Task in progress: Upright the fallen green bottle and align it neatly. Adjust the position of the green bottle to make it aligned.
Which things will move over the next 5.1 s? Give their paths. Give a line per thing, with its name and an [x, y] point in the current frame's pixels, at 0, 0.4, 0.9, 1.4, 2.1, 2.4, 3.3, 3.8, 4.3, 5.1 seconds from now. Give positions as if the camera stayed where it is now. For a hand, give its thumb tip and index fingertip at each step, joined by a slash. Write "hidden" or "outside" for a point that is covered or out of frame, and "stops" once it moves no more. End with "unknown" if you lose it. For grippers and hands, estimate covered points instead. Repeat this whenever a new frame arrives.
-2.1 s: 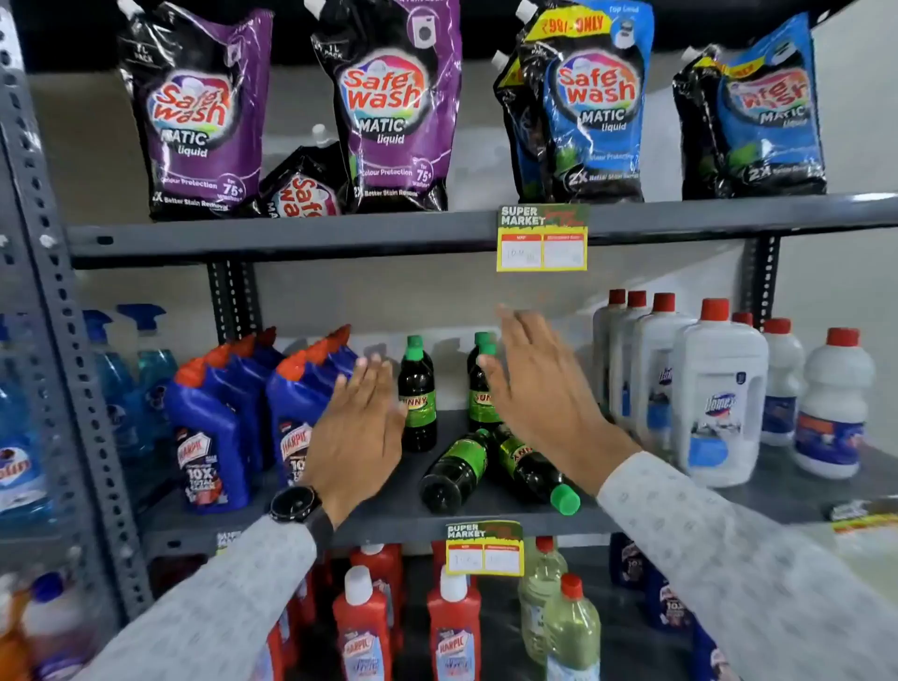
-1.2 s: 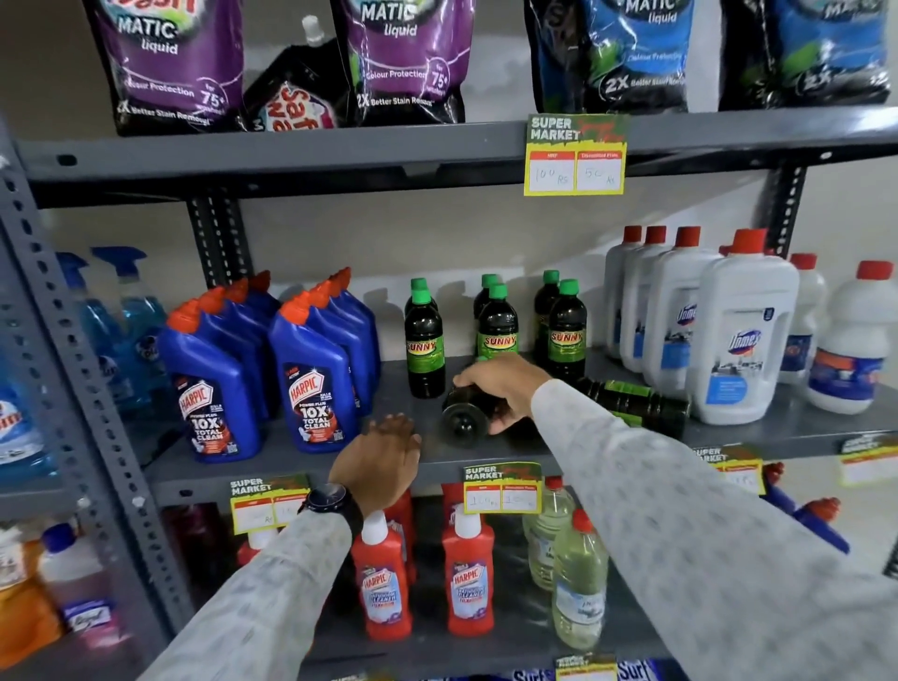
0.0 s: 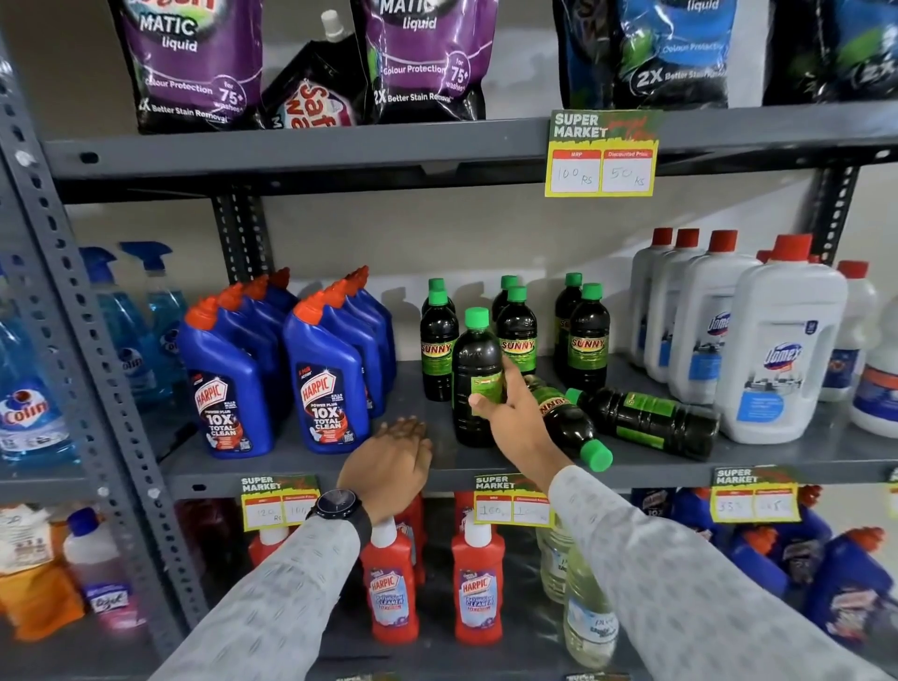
dark Sunny bottle with green cap: [564, 423] [564, 423] [564, 423] [564, 423] [564, 423] [573, 431] [558, 375] [545, 382] stops
right hand: [472, 400]/[490, 352] [465, 400]/[486, 361] [464, 404]/[496, 356] [460, 405]/[494, 352] [517, 375]/[527, 334] [556, 444]/[584, 414] [542, 323]/[558, 317] [514, 335]/[528, 312] [528, 412]/[551, 364] [525, 414]/[555, 359]

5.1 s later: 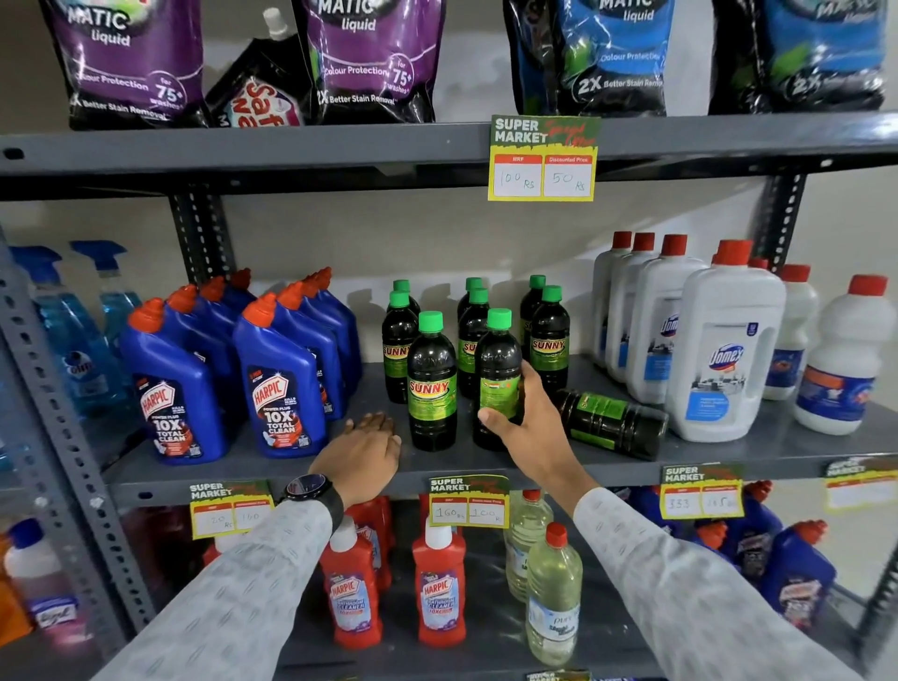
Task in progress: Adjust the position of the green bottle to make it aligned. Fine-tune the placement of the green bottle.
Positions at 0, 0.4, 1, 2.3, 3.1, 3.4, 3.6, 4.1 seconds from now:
dark Sunny bottle with green cap: [603, 421] [603, 421] [603, 421] [582, 363] [576, 376] stops
right hand: [480, 416]/[511, 361] [474, 422]/[514, 363] [473, 417]/[516, 367] [545, 372]/[595, 349] [554, 409]/[583, 369] [552, 406]/[580, 365] [556, 411]/[579, 369] [544, 415]/[586, 369]

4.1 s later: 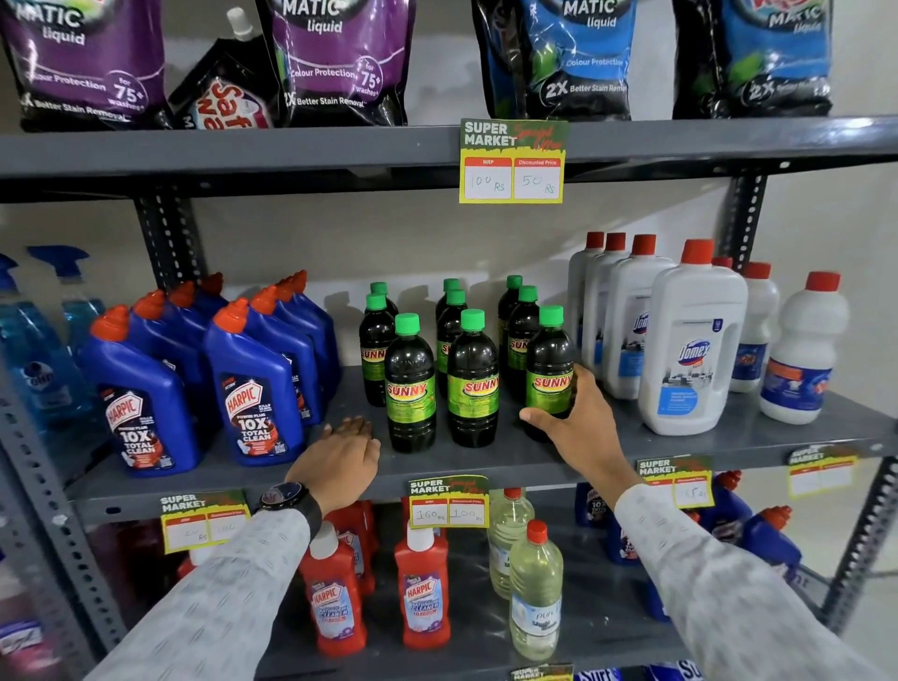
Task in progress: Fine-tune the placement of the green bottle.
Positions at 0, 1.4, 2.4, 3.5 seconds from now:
dark Sunny bottle with green cap: [410, 386] [375, 389] stops
left hand: [374, 439]/[367, 420] [384, 442]/[360, 391] [386, 468]/[359, 440] [377, 468]/[349, 443]
right hand: [522, 414]/[562, 368] [449, 429]/[485, 386] [542, 423]/[588, 377] [541, 421]/[581, 383]

